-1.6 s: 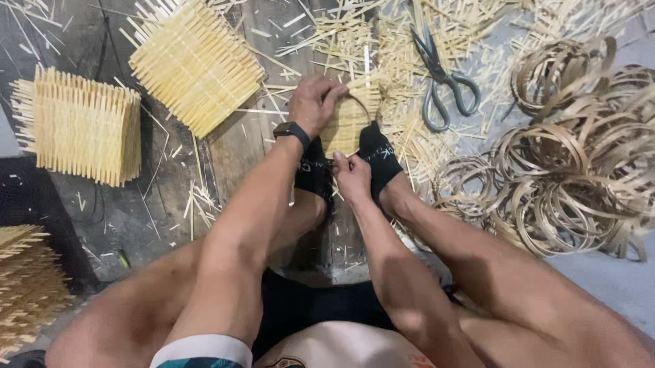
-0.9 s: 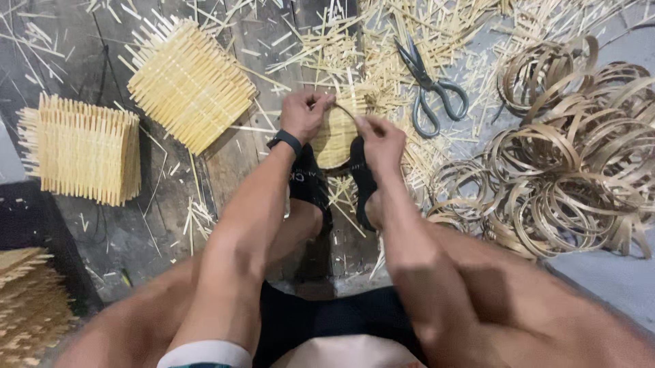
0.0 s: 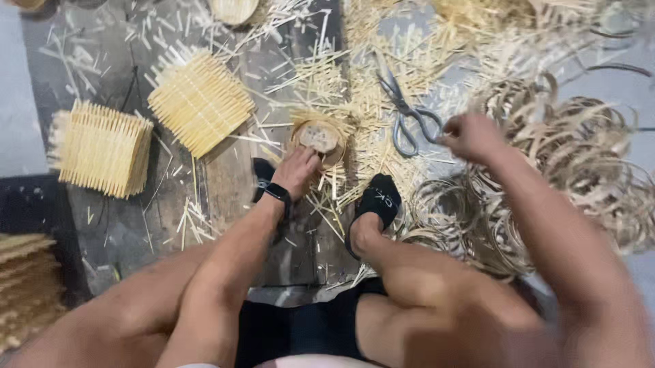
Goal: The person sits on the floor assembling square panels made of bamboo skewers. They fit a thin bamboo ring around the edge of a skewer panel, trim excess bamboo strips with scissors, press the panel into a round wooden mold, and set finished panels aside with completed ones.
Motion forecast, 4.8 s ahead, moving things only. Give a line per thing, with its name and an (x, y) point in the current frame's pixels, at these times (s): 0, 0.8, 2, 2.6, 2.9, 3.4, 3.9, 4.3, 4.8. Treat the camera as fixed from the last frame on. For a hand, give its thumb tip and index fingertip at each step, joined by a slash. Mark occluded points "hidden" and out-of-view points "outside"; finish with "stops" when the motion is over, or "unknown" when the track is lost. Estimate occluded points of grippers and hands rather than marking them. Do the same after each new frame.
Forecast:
large metal scissors: (405, 110) (404, 131) (387, 140) (381, 134) (371, 129) stops
round wooden mold: (318, 141) (325, 130) (331, 131) (328, 133) (329, 135) (327, 133) (321, 128) stops
thin bamboo ring: (317, 142) (325, 131) (332, 129) (328, 134) (329, 136) (326, 131) (321, 128) stops
left hand: (311, 167)/(315, 160) (339, 150)/(346, 121) (342, 143)/(317, 118) (326, 150)/(331, 114) (333, 149)/(339, 117) (335, 148)/(323, 115) (335, 150)/(326, 118) (326, 143)/(318, 112) (319, 151)/(327, 119)
right hand: (436, 141)/(445, 133) (391, 159)/(405, 160) (390, 153)/(408, 148) (392, 150)/(407, 139) (389, 144)/(400, 132) (389, 141)/(396, 128) (392, 140)/(402, 139) (388, 138)/(399, 133) (385, 133)/(398, 126)

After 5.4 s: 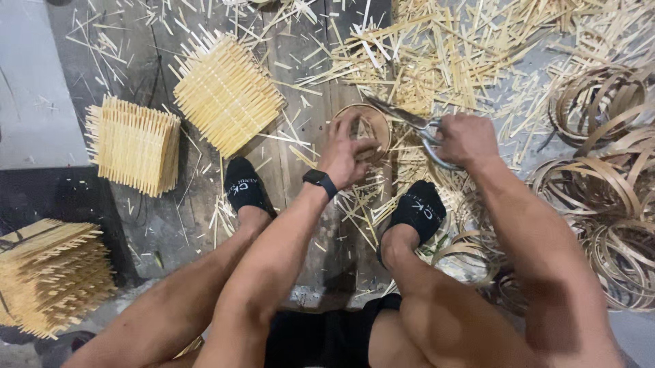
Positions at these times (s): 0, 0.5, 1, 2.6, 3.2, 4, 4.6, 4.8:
large metal scissors: (420, 124) (471, 112) stops
round wooden mold: (362, 133) (373, 153) (372, 144) (389, 148) (358, 140) hidden hidden hidden
woven bamboo panel: (362, 133) (374, 146) (372, 146) hidden hidden hidden hidden hidden
thin bamboo ring: (362, 133) (374, 146) (372, 146) hidden hidden hidden hidden hidden
woven bamboo panel: (228, 95) (228, 95) (228, 95) (228, 95) (228, 95) (353, 141) (354, 151) (356, 148)
left hand: (363, 160)/(378, 138) (366, 126)/(365, 116) (344, 145)/(351, 141) (342, 100)/(349, 102) (263, 118)/(242, 89) (352, 174)/(343, 153) (314, 153)/(304, 139) (297, 141)/(286, 131)
right hand: (435, 140)/(447, 136) (410, 146)/(416, 132) (399, 161)/(397, 165) (408, 158)/(397, 148) (380, 151)/(377, 144) (384, 144)/(391, 142) (407, 150)/(421, 140) (564, 181)/(604, 176)

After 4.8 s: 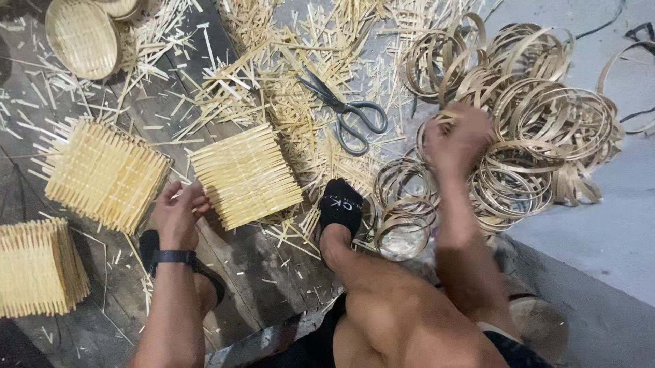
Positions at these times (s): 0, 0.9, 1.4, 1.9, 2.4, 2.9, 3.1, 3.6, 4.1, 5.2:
thin bamboo ring: hidden (480, 123) (313, 131) (303, 152) (278, 200) (289, 205) (248, 151) (263, 184) (247, 156) (257, 163)
left hand: (195, 188)/(182, 183) (167, 186)/(149, 180) (259, 148)/(280, 141) (243, 157)/(265, 162) (224, 132)/(247, 163) (225, 130)/(258, 169) (186, 134)/(219, 150) (210, 140)/(204, 164) (212, 161)/(210, 159) (230, 172)/(220, 171)
right hand: (427, 130)/(450, 115) (478, 136)/(463, 147) (367, 121)/(345, 127) (323, 106)/(324, 126) (273, 176)/(265, 165) (258, 173)/(256, 154) (286, 130)/(277, 139) (274, 135)/(280, 159) (275, 140)/(279, 131) (280, 150)/(283, 143)

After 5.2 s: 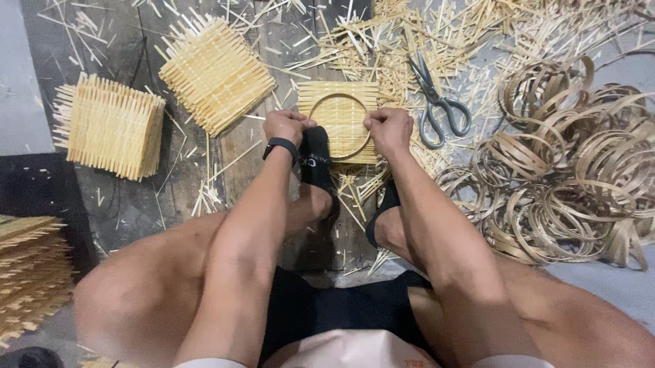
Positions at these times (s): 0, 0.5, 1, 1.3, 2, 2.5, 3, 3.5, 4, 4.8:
large metal scissors: (435, 100) (435, 100) (435, 100) (435, 100) (435, 100) (433, 99) (432, 123) (398, 137) (393, 132) (388, 119)
round wooden mold: hidden hidden hidden hidden hidden (333, 127) (344, 122) stops
left hand: (311, 125)/(302, 121) (313, 111)/(307, 114) (348, 98)/(348, 96) (349, 96)/(343, 99) (350, 105)/(348, 99) (341, 156)/(331, 141) (358, 142)/(341, 95) (357, 139)/(340, 109) (356, 141)/(345, 109) (349, 135)/(339, 101)
right hand: (367, 121)/(372, 116) (370, 121)/(373, 117) (340, 160)/(340, 171) (352, 150)/(352, 161) (416, 88)/(424, 86) (435, 137)/(451, 119) (416, 142)/(422, 139) (386, 157)/(393, 169) (407, 147)/(422, 137) (406, 133)/(421, 121)

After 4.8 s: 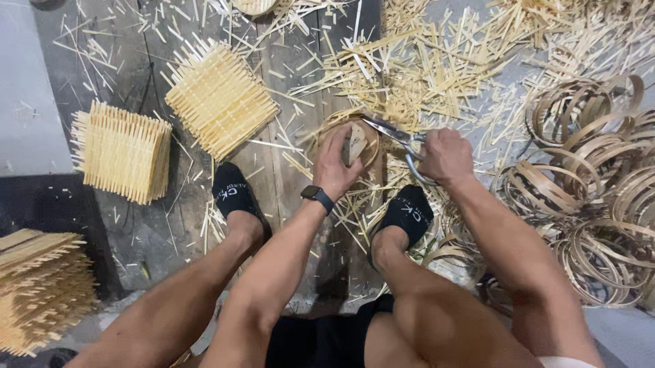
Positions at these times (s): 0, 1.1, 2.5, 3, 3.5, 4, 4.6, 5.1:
large metal scissors: (401, 138) (397, 130) (401, 136) (399, 137) (412, 143) (433, 121) (421, 109) (421, 109)
round wooden mold: (350, 145) (343, 140) (351, 144) (350, 146) (350, 149) (355, 159) (362, 150) (361, 141)
woven bamboo panel: (348, 143) (343, 140) (351, 144) (350, 146) (350, 149) (357, 155) (362, 158) (359, 143)
thin bamboo ring: (350, 145) (344, 140) (351, 144) (350, 146) (350, 149) (357, 155) (362, 158) (359, 143)
left hand: (356, 158)/(345, 124) (356, 163)/(360, 140) (347, 162)/(353, 127) (358, 166)/(363, 135) (358, 175)/(366, 148) (343, 132)/(343, 127) (336, 133)/(338, 134) (341, 149)/(338, 147)
right hand: (420, 154)/(437, 141) (412, 146)/(432, 133) (417, 150)/(432, 142) (422, 148)/(432, 138) (427, 148)/(437, 145) (428, 155)/(448, 132) (390, 155)/(386, 157) (389, 153)/(384, 157)

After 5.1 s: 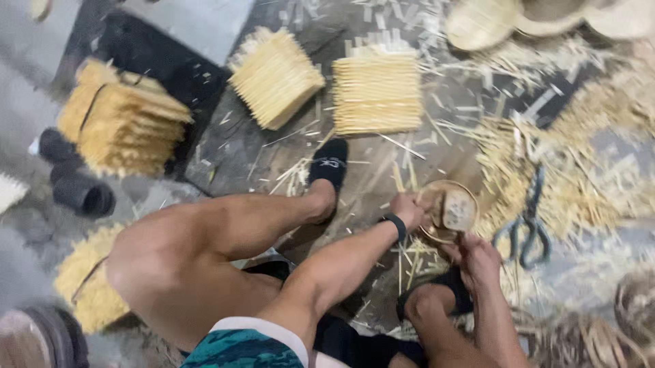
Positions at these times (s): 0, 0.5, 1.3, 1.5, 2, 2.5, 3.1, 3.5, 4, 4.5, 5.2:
round wooden mold: (450, 211) (458, 217) (473, 246) (465, 243) (441, 208) (438, 208) hidden hidden hidden hidden hidden
woven bamboo panel: (447, 212) (453, 212) (503, 49) hidden hidden hidden hidden hidden hidden hidden hidden
thin bamboo ring: (447, 212) (453, 212) (503, 49) hidden hidden hidden hidden hidden hidden hidden hidden
woven bamboo panel: (377, 93) (377, 93) (377, 93) (377, 93) (377, 93) (383, 76) (443, 214) (439, 221) (447, 222) stops
thin bamboo ring: hidden hidden hidden hidden hidden hidden hidden hidden outside outside (525, 312)
left hand: (431, 206)/(427, 202) (445, 202)/(443, 194) (438, 72)/(451, 78) (457, 134)/(454, 145) (402, 149)/(410, 128) (375, 102)/(379, 95) (413, 200)/(406, 184) (397, 201)/(393, 188) (412, 166)/(405, 141) (588, 263)/(599, 235) (544, 182)/(510, 236)
right hand: (466, 238)/(459, 237) (478, 230)/(461, 230) (491, 250)/(474, 246) (482, 246)/(471, 234) (459, 228)/(455, 226) (478, 230)/(466, 228) (458, 229)/(466, 235) (479, 237)/(493, 239) outside outside (524, 256)/(532, 251)

